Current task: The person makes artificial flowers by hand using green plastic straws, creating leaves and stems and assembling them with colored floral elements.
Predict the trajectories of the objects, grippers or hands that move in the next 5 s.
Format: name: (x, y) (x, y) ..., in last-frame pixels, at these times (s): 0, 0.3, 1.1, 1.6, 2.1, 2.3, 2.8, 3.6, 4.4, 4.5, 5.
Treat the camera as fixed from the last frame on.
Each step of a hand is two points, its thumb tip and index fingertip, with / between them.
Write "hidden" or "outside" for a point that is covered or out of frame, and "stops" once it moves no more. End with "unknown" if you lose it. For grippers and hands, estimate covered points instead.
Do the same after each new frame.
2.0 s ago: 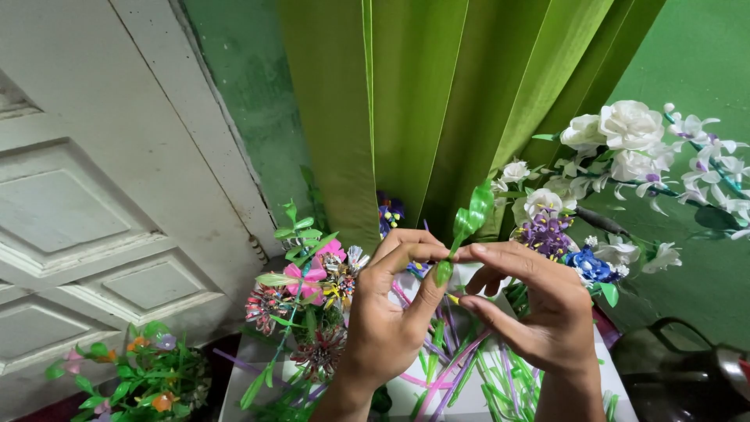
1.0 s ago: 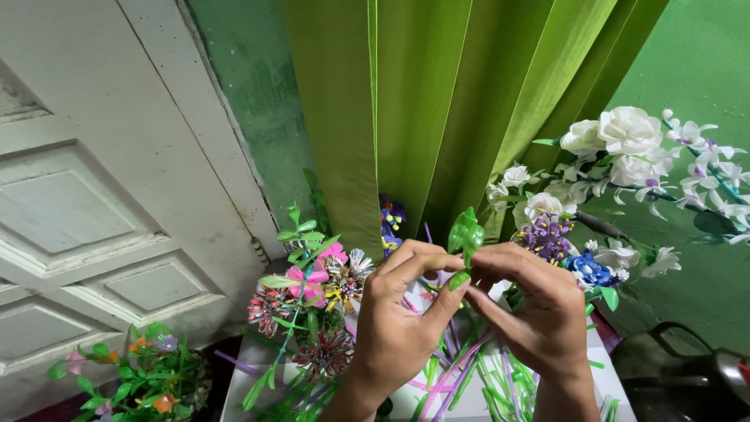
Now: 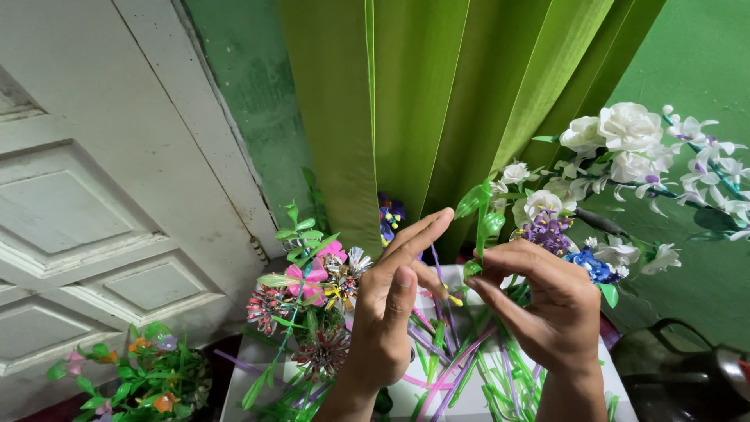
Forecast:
green straw sprig with broad leaves: (482, 230) (479, 230) (424, 262) (415, 257) (479, 286) (381, 339) hidden hidden hidden hidden hidden
green straw stem with small leaves: hidden hidden hidden hidden hidden hidden hidden (509, 385) (477, 326) (474, 315) (516, 263)
left hand: (406, 275)/(447, 313) (457, 281)/(462, 241) (415, 257)/(421, 248) (423, 261)/(422, 242) (487, 303)/(478, 287) (394, 349)/(389, 332) (320, 376)/(313, 347) outside (460, 332)/(471, 316) (451, 314)/(459, 312) (469, 293)/(472, 280)
right hand: (469, 285)/(478, 257) (467, 287)/(476, 263) (443, 307)/(447, 296) (440, 316)/(438, 287) (569, 331)/(564, 337) (561, 397)/(560, 390) (500, 386)/(507, 369) (490, 390)/(495, 385) (481, 323)/(484, 321) (481, 315)/(481, 309) (512, 282)/(524, 243)

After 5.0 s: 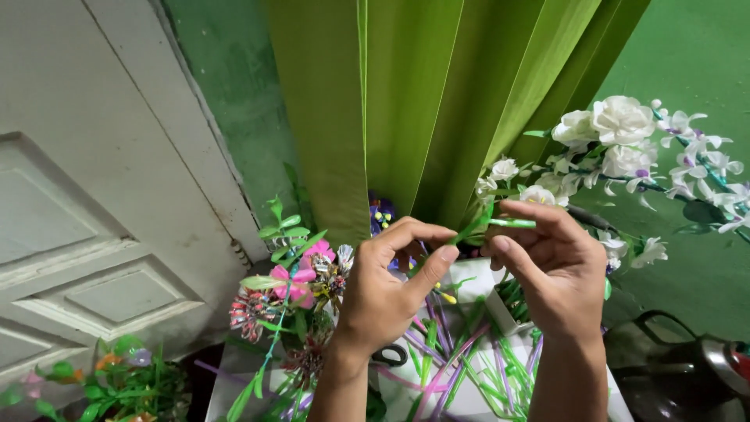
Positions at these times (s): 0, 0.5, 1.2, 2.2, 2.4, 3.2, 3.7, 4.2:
green straw stem with small leaves: (498, 223) (502, 233) (454, 242) (453, 232) (456, 239) (452, 258) (453, 251) (475, 245)
green straw strip: (466, 232) (458, 281) hidden hidden hidden hidden hidden hidden
left hand: (454, 251)/(457, 240) (451, 255)/(456, 233) (439, 242)/(436, 222) (443, 249)/(448, 236) (446, 252)/(449, 239) (452, 259)/(455, 260) (450, 254)/(452, 253) (472, 265)/(472, 258)
right hand: (494, 243)/(505, 206) (506, 235)/(503, 230) (463, 265)/(463, 247) (469, 254)/(475, 235) (468, 252)/(470, 234) (470, 263)/(471, 261) (497, 242)/(489, 227) (506, 230)/(498, 221)

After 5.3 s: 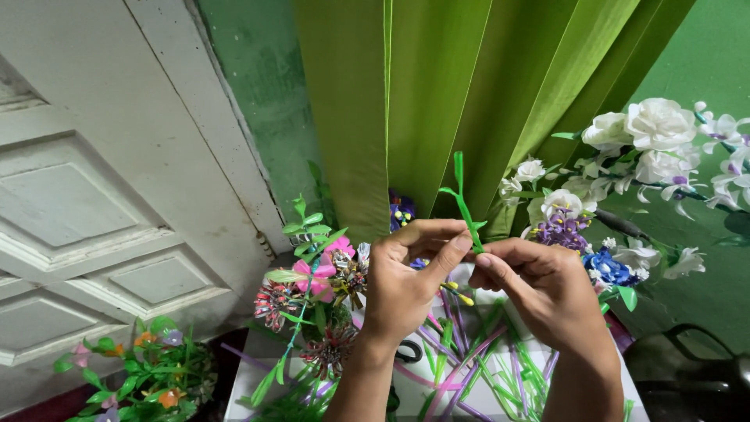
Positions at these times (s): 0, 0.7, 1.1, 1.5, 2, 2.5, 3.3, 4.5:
green straw stem with small leaves: (463, 207) (445, 211) (453, 203) (475, 199) (488, 193) (478, 193) (402, 380) hidden
left hand: (466, 243)/(467, 229) (460, 246)/(465, 237) (462, 243)/(462, 245) (465, 251)/(474, 233) (482, 260)/(484, 239) (476, 257)/(477, 244) (433, 376)/(435, 358) outside
right hand: (479, 263)/(470, 268) (467, 275)/(457, 274) (458, 274)/(464, 247) (481, 259)/(484, 243) (488, 257)/(489, 246) (487, 253)/(484, 251) outside (514, 387)/(506, 374)

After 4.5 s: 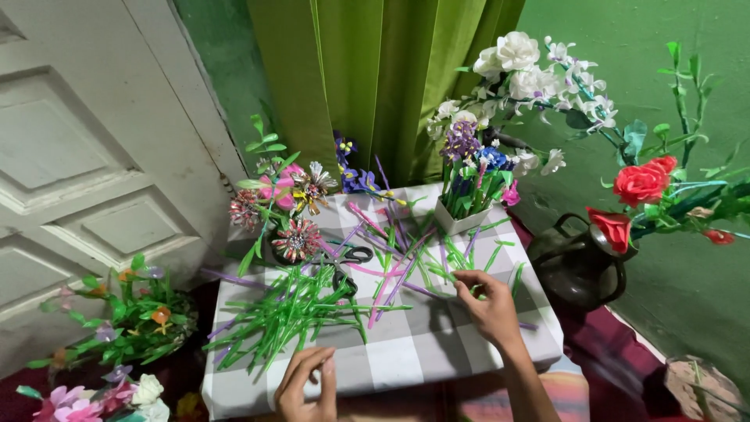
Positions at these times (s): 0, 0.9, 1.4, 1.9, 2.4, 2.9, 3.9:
green straw sprig with long leaves: (445, 274) (421, 148) (442, 153) (429, 146) (449, 167) (442, 163) (441, 171)
left hand: (326, 361)/(334, 350) (417, 184)/(416, 180) (423, 190)/(423, 180) (410, 182)/(411, 171) (418, 191)/(421, 184) (425, 198)/(425, 188) (422, 197)/(423, 187)
right hand: (457, 284)/(451, 276) (418, 199)/(419, 175) (436, 180)/(437, 176) (426, 188)/(429, 190) (428, 213)/(427, 187) (430, 198)/(430, 192) (431, 203)/(428, 199)

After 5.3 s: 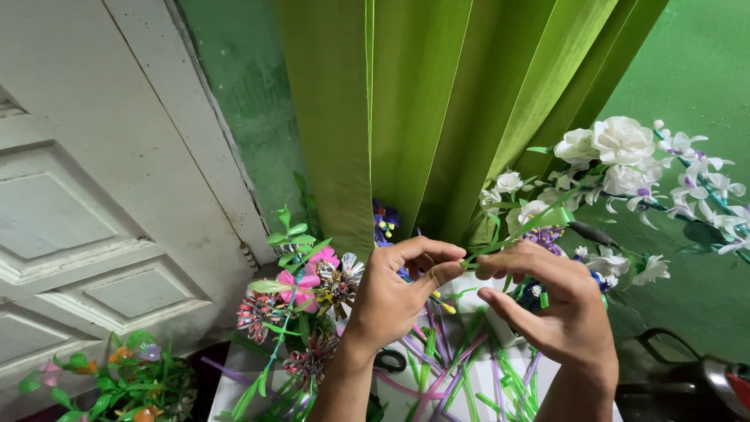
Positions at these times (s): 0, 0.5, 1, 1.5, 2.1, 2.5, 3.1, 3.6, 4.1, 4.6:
green straw sprig with long leaves: (497, 245) (509, 249) (513, 252) (499, 265) (477, 262) (480, 265) (473, 256) (471, 257) (478, 270) (478, 274)
left hand: (462, 267)/(465, 254) (468, 273)/(472, 260) (476, 286)/(482, 275) (451, 290)/(481, 274) (462, 271)/(463, 254) (465, 273)/(465, 255) (467, 274)/(471, 270) (466, 273)/(469, 268) (474, 279)/(479, 276) (475, 279)/(477, 277)
right hand: (478, 296)/(480, 266) (547, 252)/(576, 212) (547, 246)/(561, 239) (521, 263)/(523, 255) (528, 284)/(508, 265) (497, 290)/(501, 264) (479, 292)/(482, 261) (481, 278)/(478, 262) (480, 282)/(505, 289) (478, 289)/(494, 283)

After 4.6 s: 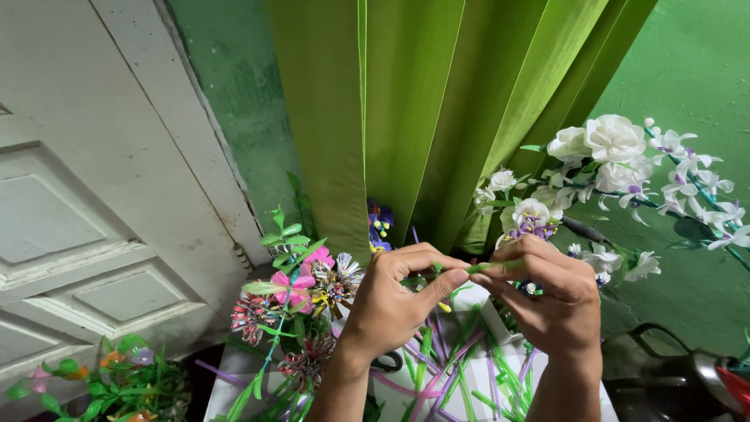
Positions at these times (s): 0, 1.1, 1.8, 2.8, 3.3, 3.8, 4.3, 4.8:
green straw sprig with long leaves: (471, 270) (467, 270) (465, 256) (368, 342) hidden hidden hidden hidden
pink plastic straw: (438, 376) (438, 376) (438, 376) (438, 376) (438, 376) (438, 376) (438, 376) (460, 361)
purple plastic straw: (450, 386) (450, 386) (450, 386) (450, 386) (450, 386) (450, 386) (450, 386) (469, 370)
left hand: (468, 274)/(470, 272) (463, 276)/(464, 271) (453, 264)/(456, 262) (367, 362)/(374, 341) (284, 412)/(273, 367) (359, 408)/(356, 384) (451, 377)/(452, 366) (416, 367)/(435, 354)
right hand: (471, 285)/(487, 278) (472, 288)/(476, 284) (483, 260)/(484, 257) (596, 309)/(586, 301) (535, 379)/(538, 367) (527, 382)/(526, 372) (513, 395)/(515, 382) (518, 387)/(518, 378)

